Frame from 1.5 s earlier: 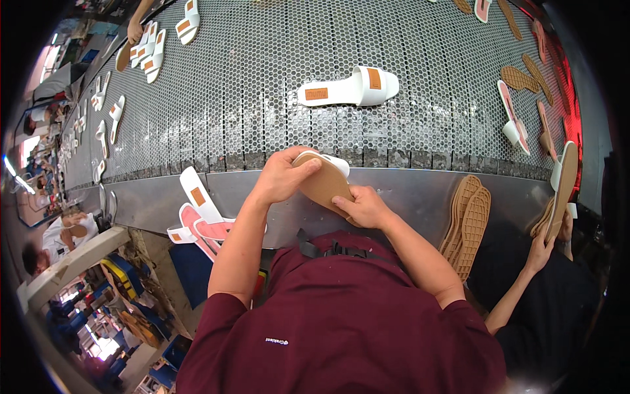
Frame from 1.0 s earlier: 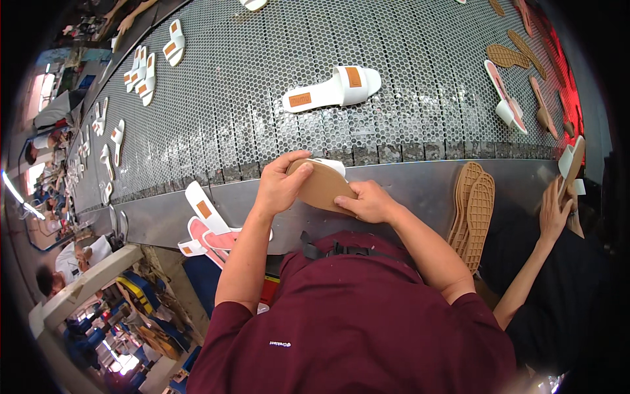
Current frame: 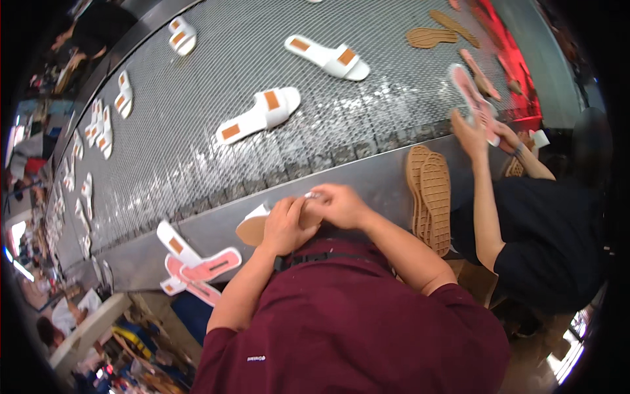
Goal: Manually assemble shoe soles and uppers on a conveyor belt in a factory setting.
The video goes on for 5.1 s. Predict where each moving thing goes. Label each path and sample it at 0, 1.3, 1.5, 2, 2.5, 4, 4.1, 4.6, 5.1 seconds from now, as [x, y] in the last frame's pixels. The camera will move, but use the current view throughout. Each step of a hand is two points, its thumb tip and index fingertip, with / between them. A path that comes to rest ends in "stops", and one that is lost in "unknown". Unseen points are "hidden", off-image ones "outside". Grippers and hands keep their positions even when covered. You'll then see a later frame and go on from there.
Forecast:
white slide sandal with tan sole: [276, 222] [258, 203] [161, 179] [147, 140] stops
pink sandal upper with tan strap: [480, 75] [480, 75] [480, 75] [480, 76] [453, 75] [377, 143] [384, 144] [396, 152] [405, 173]
left hand: [315, 227]/[305, 198] [282, 213]/[266, 191] [184, 198]/[155, 194] [238, 195]/[227, 193] [328, 145]/[309, 125] [391, 178]/[391, 174] [394, 177]/[394, 174] [374, 166]/[338, 146] [398, 149]/[371, 106]
right hand: [315, 202]/[317, 191] [333, 184]/[331, 169] [408, 118]/[411, 112] [498, 98]/[487, 106] [491, 87]/[484, 87] [397, 133]/[388, 144] [400, 134]/[389, 143] [404, 150]/[394, 156] [402, 163]/[395, 173]

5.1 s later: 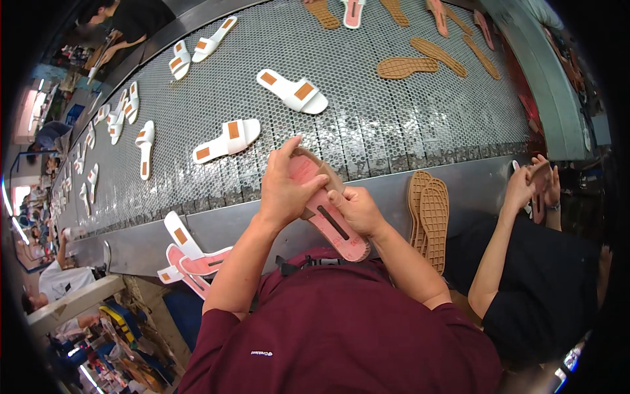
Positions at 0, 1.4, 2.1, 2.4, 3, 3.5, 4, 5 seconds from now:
pink sandal upper with tan strap: [328, 204] [326, 174] [321, 187] [328, 187] [342, 191] [351, 192] [355, 198] [360, 199]
tan rubber sole: [407, 67] [403, 74] [350, 189] [339, 194] [346, 194] [354, 195] [355, 200] [360, 200]
left hand: [320, 180]/[293, 139] [303, 167]/[310, 165] [314, 173]/[316, 162] [322, 175]/[320, 163] [332, 170]/[333, 164] [342, 171]/[339, 165] [342, 177]/[339, 171] [392, 214]/[391, 182]
right hand: [329, 195]/[323, 204] [413, 87]/[414, 71] [354, 204]/[348, 200] [343, 210]/[341, 206] [350, 208]/[346, 206] [356, 206]/[353, 207] [361, 215]/[361, 215] [401, 187]/[389, 190]

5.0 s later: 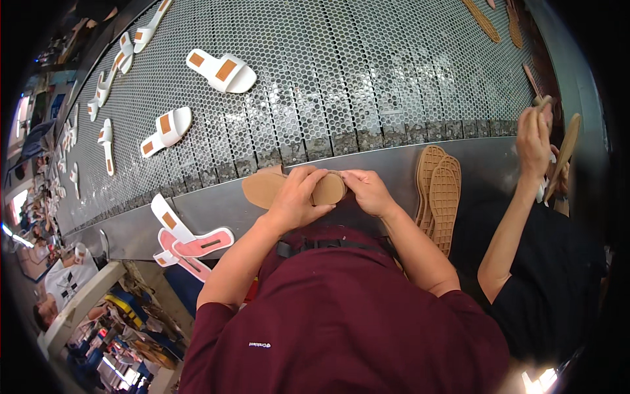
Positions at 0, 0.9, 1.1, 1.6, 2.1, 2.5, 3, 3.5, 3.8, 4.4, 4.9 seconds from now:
pink sandal upper with tan strap: [293, 188] [290, 186] [295, 181] [326, 107] [262, 39] stops
tan rubber sole: [293, 189] [290, 188] [294, 184] [329, 109] [264, 43] stops
pink upper with loose white strap: [182, 256] [182, 256] [182, 256] [182, 256] [182, 256] [214, 232] [207, 226] [394, 229] [432, 283] [486, 290] [495, 286]
pink upper with loose white strap: [203, 243] [203, 243] [203, 243] [203, 243] [203, 243] [236, 207] [256, 192] [410, 263] [437, 315] [479, 312] [491, 308]
left hand: [329, 206]/[326, 171] [332, 194]/[327, 168] [338, 193]/[334, 167] [346, 150]/[334, 118] [209, 239]/[201, 255] [226, 235]/[230, 234] [229, 235]/[228, 230] [358, 241]/[347, 232] [411, 277]/[401, 262] [475, 286]/[467, 274] [488, 283]/[481, 271]
right hand: [344, 173]/[331, 174] [332, 181]/[333, 177] [337, 180]/[337, 175] [362, 169]/[364, 119] [355, 180]/[354, 152] [265, 220]/[249, 191] [285, 214]/[288, 195] [403, 286]/[410, 275] [429, 312]/[428, 309] [474, 299]/[471, 297] [487, 293]/[485, 290]

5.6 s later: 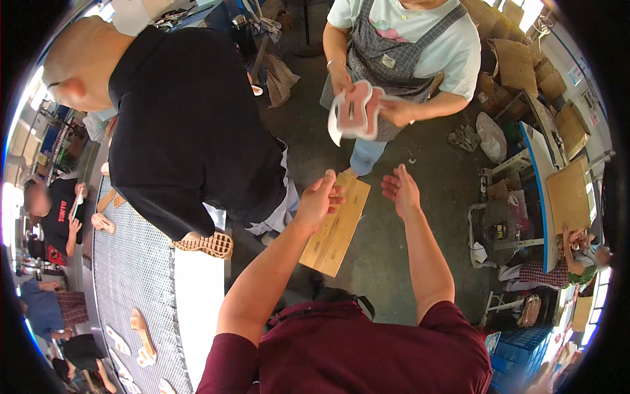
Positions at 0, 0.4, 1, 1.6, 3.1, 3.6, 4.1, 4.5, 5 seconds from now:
pink sandal upper with tan strap: [150, 152] [150, 152] [150, 152] [150, 152] [140, 170] [140, 294] [153, 297] [153, 299] [162, 308]
tan rubber sole: [120, 198] [120, 198] [120, 198] [120, 198] [120, 198] [120, 198] [121, 203] [144, 242] [157, 265]
left hand: [330, 174]/[338, 184] [287, 266]/[289, 263] [211, 340]/[217, 338] [193, 311]/[199, 310] [176, 303]/[181, 302] [147, 303]/[147, 301] [163, 308]/[161, 308] [164, 310]/[164, 307] [172, 313]/[172, 310]
right hand: [399, 168]/[391, 174] [349, 256]/[353, 263] [209, 251]/[203, 220] [192, 236]/[193, 214] [152, 168]/[155, 168] [162, 297]/[170, 293] [138, 208]/[136, 192] [168, 262]/[162, 255] [167, 253]/[160, 257]

